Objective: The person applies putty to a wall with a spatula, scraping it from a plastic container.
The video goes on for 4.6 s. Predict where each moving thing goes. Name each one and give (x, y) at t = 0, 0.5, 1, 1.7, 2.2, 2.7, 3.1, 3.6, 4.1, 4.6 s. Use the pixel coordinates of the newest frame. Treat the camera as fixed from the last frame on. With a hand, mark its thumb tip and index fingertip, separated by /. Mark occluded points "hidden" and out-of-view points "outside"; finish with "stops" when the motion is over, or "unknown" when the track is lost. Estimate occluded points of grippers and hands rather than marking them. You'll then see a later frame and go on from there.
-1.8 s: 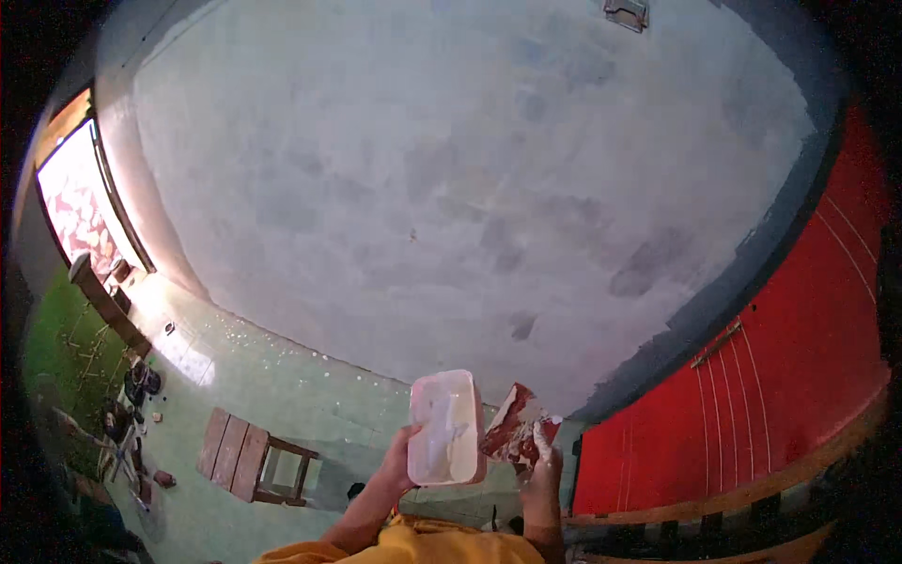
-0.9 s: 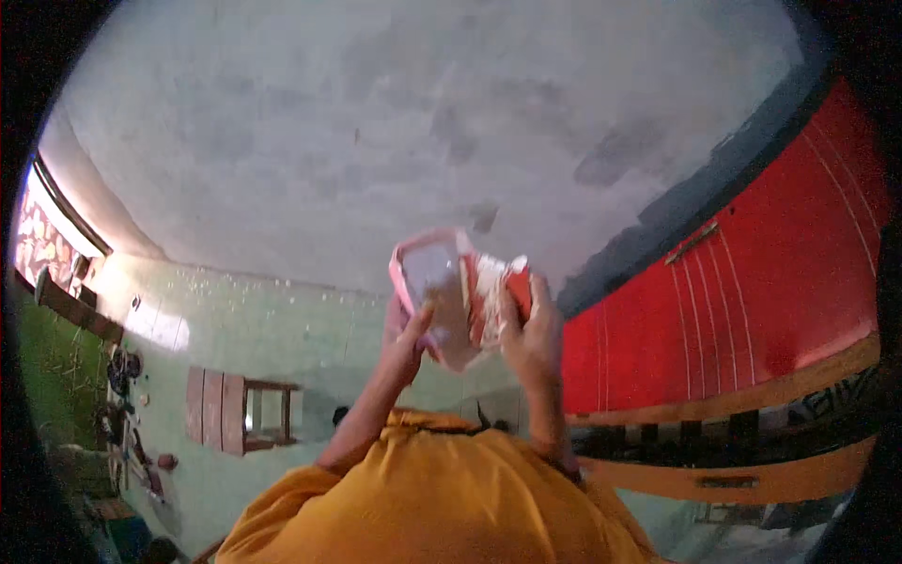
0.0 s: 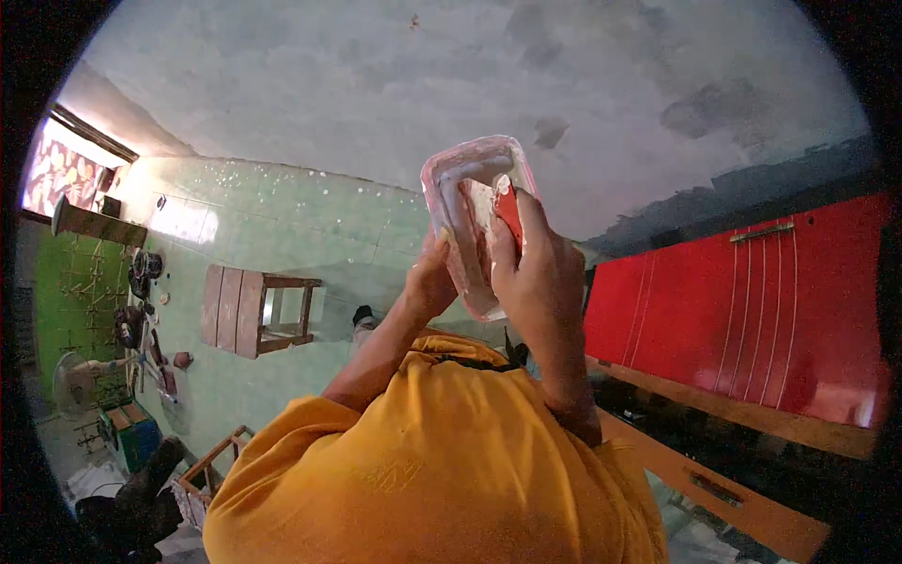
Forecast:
pink plastic container: (472, 223) (475, 228) (474, 236) (455, 243) (447, 281) (414, 304) (395, 300) stops
red putty spatula: (490, 219) (476, 225) (477, 236) (538, 244) (540, 255) (517, 116) (510, 130) (506, 123) (504, 142) (506, 124)
left hand: (430, 228)/(468, 210) (443, 233)/(452, 199) (446, 240)/(451, 201) (418, 240)/(433, 211) (409, 274)/(422, 254) (391, 298)/(388, 288) (374, 297)/(374, 288) (367, 293)/(369, 284) unknown
right hand: (501, 220)/(513, 193) (477, 229)/(492, 195) (479, 232)/(493, 201) (562, 235)/(557, 226) (556, 255)/(551, 249) (520, 128)/(527, 109) (508, 150)/(508, 129) (505, 139)/(507, 117) (510, 152)/(511, 132) (510, 135)/(507, 116)

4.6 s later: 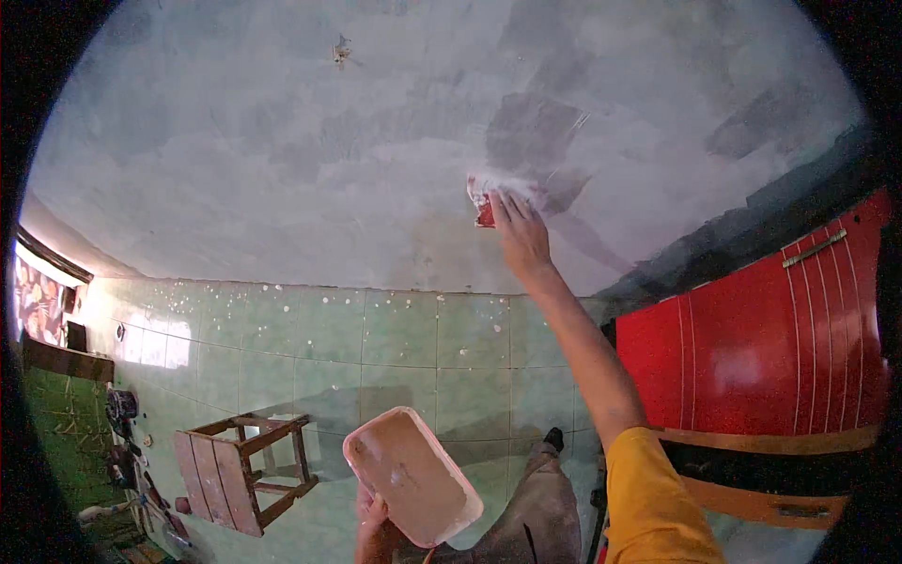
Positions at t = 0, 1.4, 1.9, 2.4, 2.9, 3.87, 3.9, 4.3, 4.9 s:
pink plastic container: (411, 477) (428, 480) (427, 484) (429, 486) (418, 488) (431, 488) (431, 489) (439, 490) (420, 490)
red putty spatula: (498, 197) (581, 134) (603, 151) (576, 179) (550, 197) (574, 204) (571, 205) (603, 159) (647, 357)
left hand: (375, 482)/(375, 460) (396, 496)/(390, 464) (395, 503)/(388, 469) (397, 501)/(392, 471) (385, 504)/(380, 471) (398, 504)/(394, 467) (400, 505)/(391, 465) (421, 504)/(396, 462) (329, 508)/(353, 432)
right hand: (506, 211)/(497, 184) (580, 159)/(586, 121) (600, 179)/(600, 143) (571, 203)/(576, 168) (547, 218)/(551, 184) (585, 215)/(585, 185) (582, 222)/(580, 192) (600, 180)/(602, 147) (690, 374)/(649, 333)

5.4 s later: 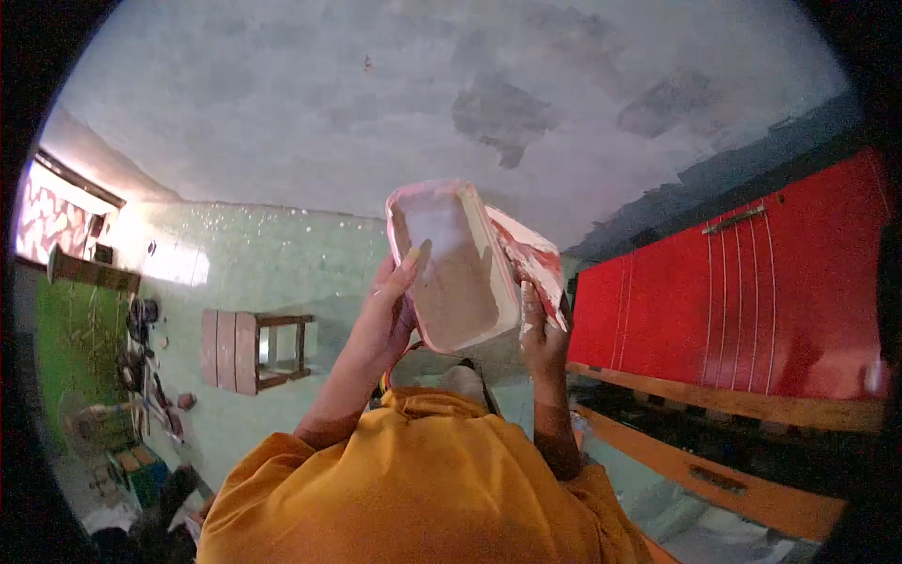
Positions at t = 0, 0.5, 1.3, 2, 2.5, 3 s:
pink plastic container: (451, 265) (506, 286) (455, 195) (466, 189) (451, 206) (432, 199)
red putty spatula: (533, 264) (548, 232) (570, 186) (553, 188) (486, 242) (481, 251)
left hand: (405, 252)/(422, 238) (466, 273)/(480, 263) (456, 155)/(440, 145) (491, 149)/(480, 136) (477, 165)/(463, 174) (433, 157)/(426, 171)
right hand: (527, 287)/(525, 264) (539, 288)/(543, 252) (586, 179)/(603, 156) (560, 168)/(565, 152) (494, 216)/(500, 206) (498, 230)/(487, 232)

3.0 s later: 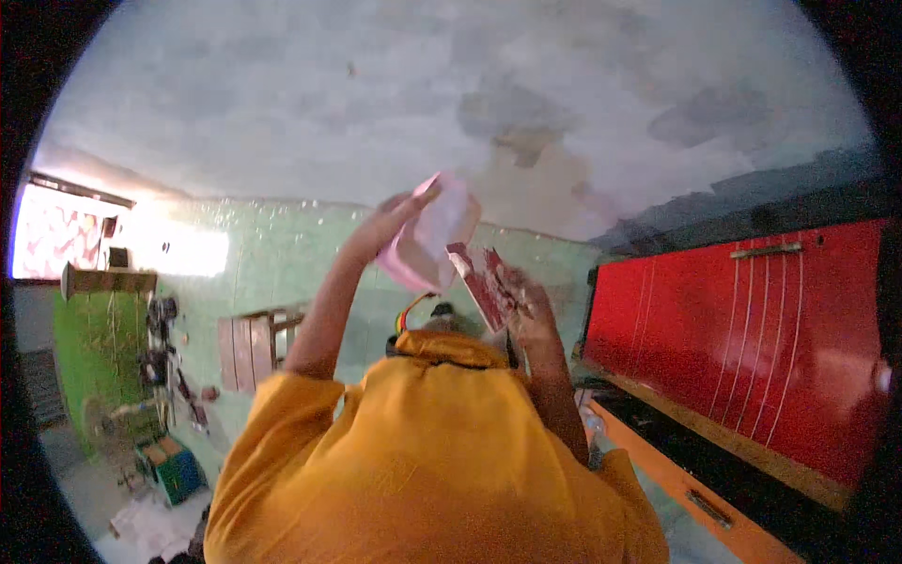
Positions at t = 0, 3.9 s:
pink plastic container: (430, 233) (447, 346)
red putty spatula: (483, 285) (547, 150)
left hand: (427, 192)/(425, 195) (406, 331)/(423, 314)
right hand: (501, 265)/(490, 263) (543, 165)/(548, 147)

